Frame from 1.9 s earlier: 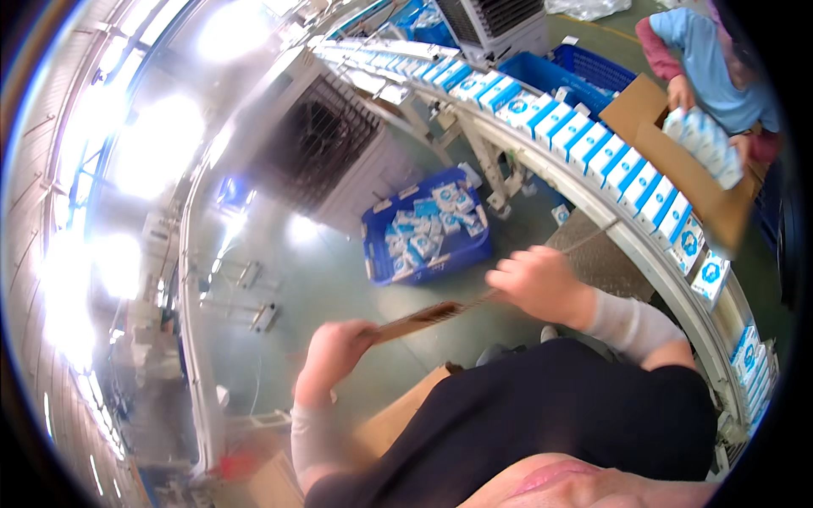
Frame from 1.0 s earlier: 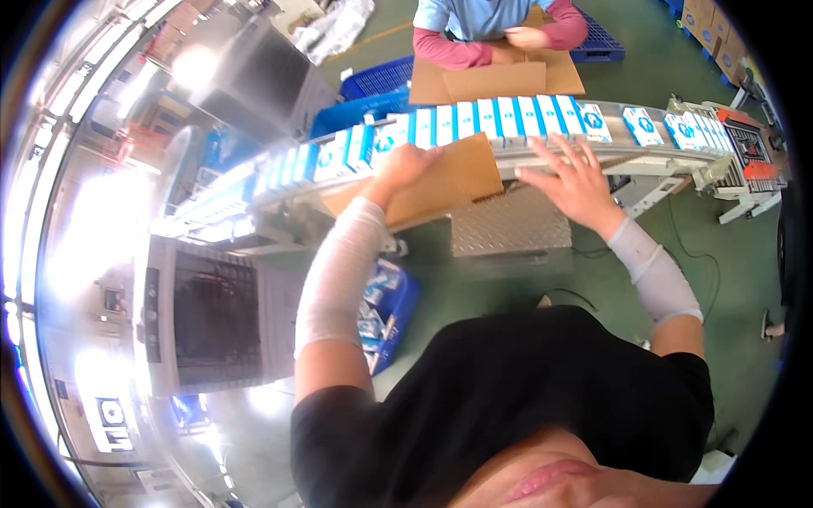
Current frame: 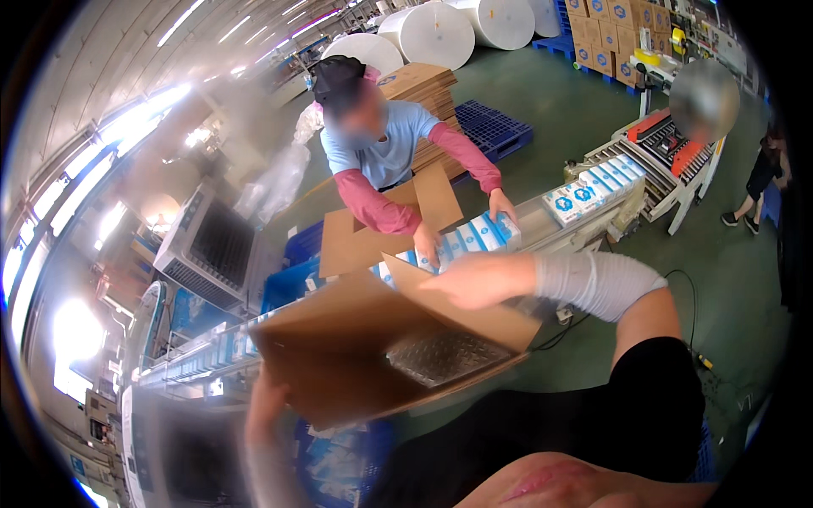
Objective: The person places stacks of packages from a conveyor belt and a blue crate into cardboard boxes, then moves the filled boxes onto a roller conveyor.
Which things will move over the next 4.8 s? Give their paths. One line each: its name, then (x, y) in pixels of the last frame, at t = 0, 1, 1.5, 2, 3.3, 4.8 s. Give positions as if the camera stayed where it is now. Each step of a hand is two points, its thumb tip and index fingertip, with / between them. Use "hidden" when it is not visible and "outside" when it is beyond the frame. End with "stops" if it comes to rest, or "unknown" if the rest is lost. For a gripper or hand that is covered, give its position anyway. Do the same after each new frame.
brown cardboard box: (387, 343) (394, 358) (387, 408) (366, 391) (370, 379) (352, 400)
left hand: (291, 380)/(282, 354) (331, 378)/(318, 351) (268, 426)/(292, 420) (314, 434)/(315, 428) (312, 432)/(314, 421) (280, 311)/(278, 304)
right hand: (451, 297)/(419, 288) (447, 281)/(447, 271) (484, 387)/(494, 367) (352, 471)/(346, 462) (416, 392)/(420, 376) (334, 305)/(359, 285)

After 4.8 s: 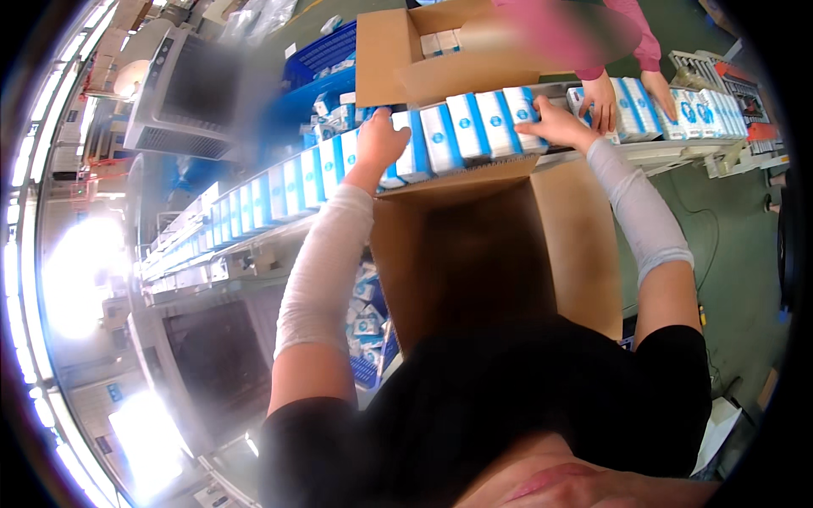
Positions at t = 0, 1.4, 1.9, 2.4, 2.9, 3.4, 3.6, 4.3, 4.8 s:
brown cardboard box: (489, 260) (489, 260) (489, 260) (489, 260) (442, 287) (447, 284) (394, 298) stops
stack of blue-white tissue packs: (464, 130) (375, 152) (384, 297) (447, 298) (464, 293) (450, 301) (420, 309) stops
stack of blue-white tissue packs: hidden hidden hidden hidden hidden (367, 179) (367, 179) (383, 151) (304, 186)
left hand: (412, 131)/(398, 119) (315, 164)/(346, 152) (330, 309)/(326, 270) (406, 281)/(414, 287) (406, 325)/(378, 294) (402, 326)/(388, 299) (331, 252)/(329, 242) (332, 192)/(315, 155) (242, 195)/(263, 188)
right hand: (517, 129)/(538, 107) (465, 111)/(456, 117) (540, 266)/(512, 247) (483, 263)/(489, 276) (500, 266)/(512, 266) (433, 288)/(435, 273) (412, 234)/(412, 226) (443, 149)/(464, 113) (352, 160)/(365, 144)

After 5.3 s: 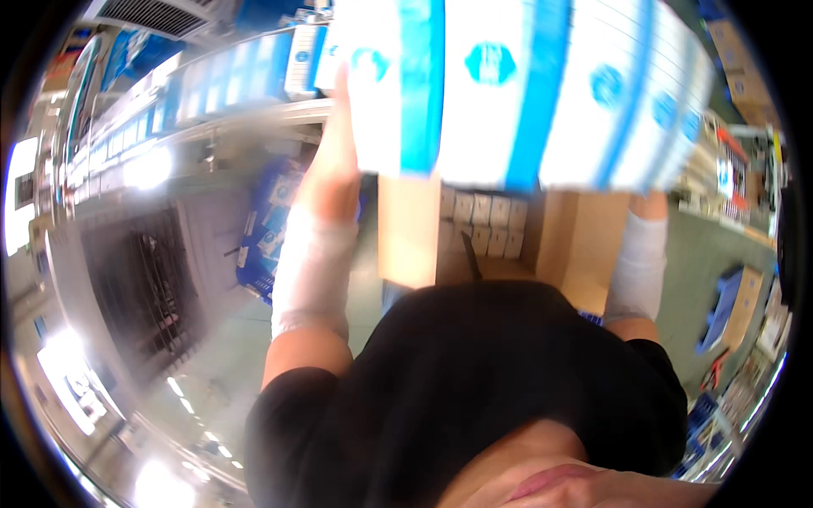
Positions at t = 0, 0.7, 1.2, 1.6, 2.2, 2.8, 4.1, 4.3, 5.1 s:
stack of blue-white tissue packs: (521, 95) (481, 170) (494, 176) (486, 188) (484, 165) (484, 165) hidden hidden hidden
blue-white tissue pack: hidden hidden hidden hidden (332, 53) (383, 45) hidden hidden hidden
blue-white tissue pack: hidden hidden hidden hidden (210, 77) (233, 72) hidden hidden hidden
left hand: (363, 76)/(411, 63) (443, 166)/(440, 156) (480, 205)/(461, 167) (477, 186)/(464, 150) (460, 225)/(442, 179) (257, 72)/(240, 63) (304, 270)/(301, 282) (293, 250)/(293, 266) (313, 228)/(305, 223)
right hand: (634, 133)/(617, 103) (527, 185)/(519, 178) (504, 211)/(526, 180) (477, 188)/(490, 160) (473, 197)/(471, 178) (372, 52)/(376, 36) (303, 238)/(309, 228) (302, 225)/(310, 221) (337, 198)/(338, 181)

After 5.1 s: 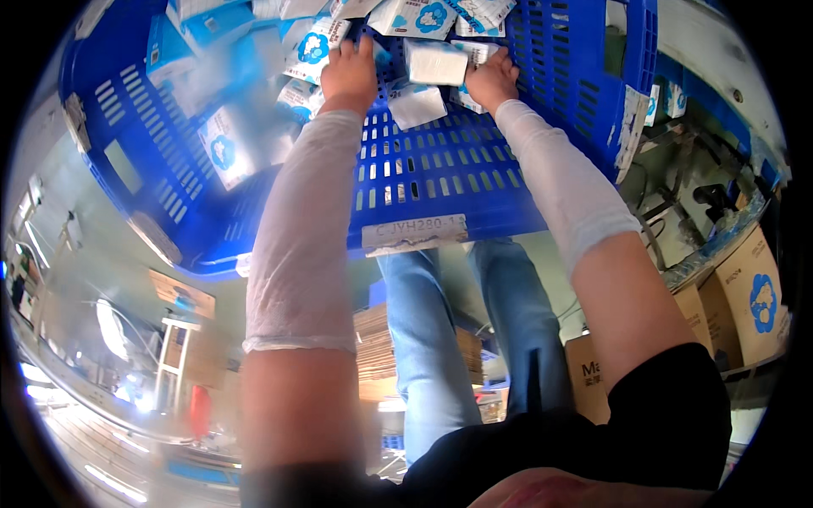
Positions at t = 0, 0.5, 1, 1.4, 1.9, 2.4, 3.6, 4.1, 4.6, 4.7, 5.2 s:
stack of blue-white tissue packs: hidden hidden (417, 85) (403, 92) (410, 88) (440, 91) (440, 91) (428, 102) (425, 103) (428, 102) (411, 110)
blue-white tissue pack: (302, 99) (302, 99) (302, 99) (302, 99) (344, 100) hidden hidden hidden hidden hidden hidden
blue-white tissue pack: hidden hidden hidden hidden hidden (333, 2) (418, 111) (418, 111) (418, 111) (418, 111) hidden
blue-white tissue pack: hidden hidden hidden hidden (465, 12) (455, 13) (463, 105) (463, 105) (463, 105) (463, 105) hidden
blue-white tissue pack: hidden hidden hidden hidden hidden hidden (510, 64) (496, 105) (491, 96) (488, 95) hidden
blue-white tissue pack: hidden hidden hidden hidden hidden hidden (361, 37) (322, 109) hidden hidden hidden
blue-white tissue pack: hidden hidden hidden hidden hidden hidden hidden outside outside outside (340, 121)
left hand: (371, 59)/(366, 35) (399, 117)/(372, 83) (388, 133)/(373, 103) (362, 125)/(344, 130) (349, 122)/(312, 85) (374, 17)/(326, 28) (369, 61)/(344, 49) (344, 96)/(294, 102) (357, 22)/(319, 18) (375, 2)/(336, 2) (318, 105)/(332, 102)
right hand: (465, 62)/(500, 47) (421, 58)/(440, 43) (446, 107)/(457, 87) (444, 88)/(465, 61) (454, 80)/(484, 45) (458, 29)/(479, 33) (518, 107)/(541, 69) (493, 144)/(508, 120) (483, 113)/(507, 99) (478, 106)/(501, 94) (507, 86)/(493, 94)

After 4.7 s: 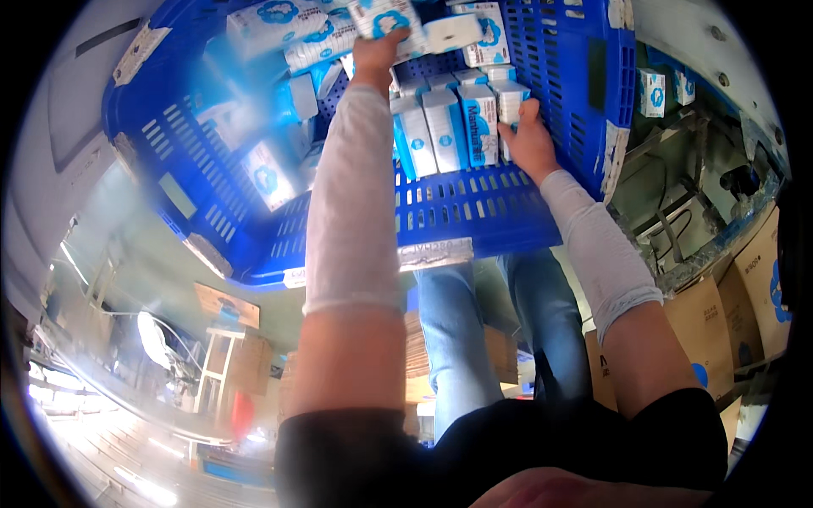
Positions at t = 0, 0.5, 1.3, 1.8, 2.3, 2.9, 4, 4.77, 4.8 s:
stack of blue-white tissue packs: (455, 122) (441, 129) (386, 232) hidden outside (629, 442) (648, 427) (648, 438) (644, 444)
blue-white tissue pack: (387, 23) (379, 140) hidden hidden hidden hidden hidden hidden hidden
left hand: (399, 32)/(365, 33) (358, 126)/(371, 122) (273, 236)/(309, 207) unknown
right hand: (502, 123)/(522, 110) (529, 101)/(519, 108) (481, 116)/(448, 108) unknown

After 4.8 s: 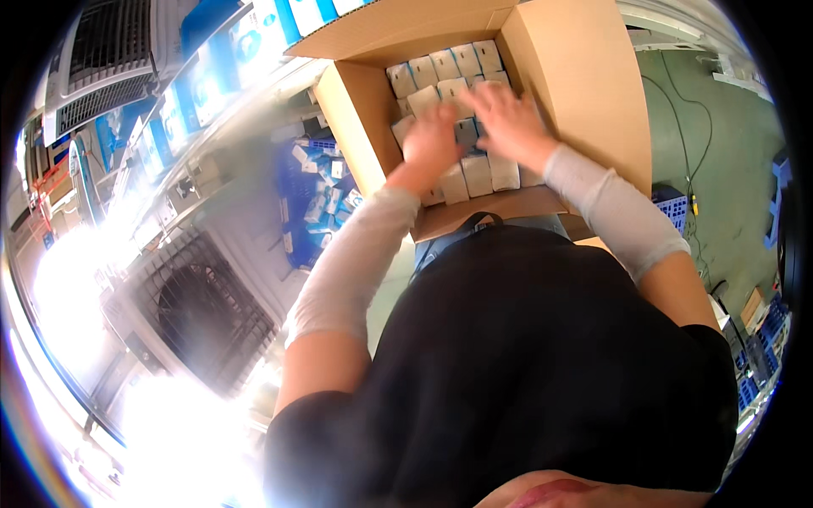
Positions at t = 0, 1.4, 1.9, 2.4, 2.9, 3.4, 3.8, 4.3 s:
stack of blue-white tissue packs: (466, 142) (446, 160) stops
blue-white tissue pack: hidden (264, 36) (231, 58) hidden hidden hidden hidden hidden
left hand: (454, 151)/(449, 104) (280, 43)/(260, 40) (240, 64)/(222, 69) (343, 33)/(372, 3) outside outside outside outside
right hand: (487, 144)/(467, 97) outside outside stops

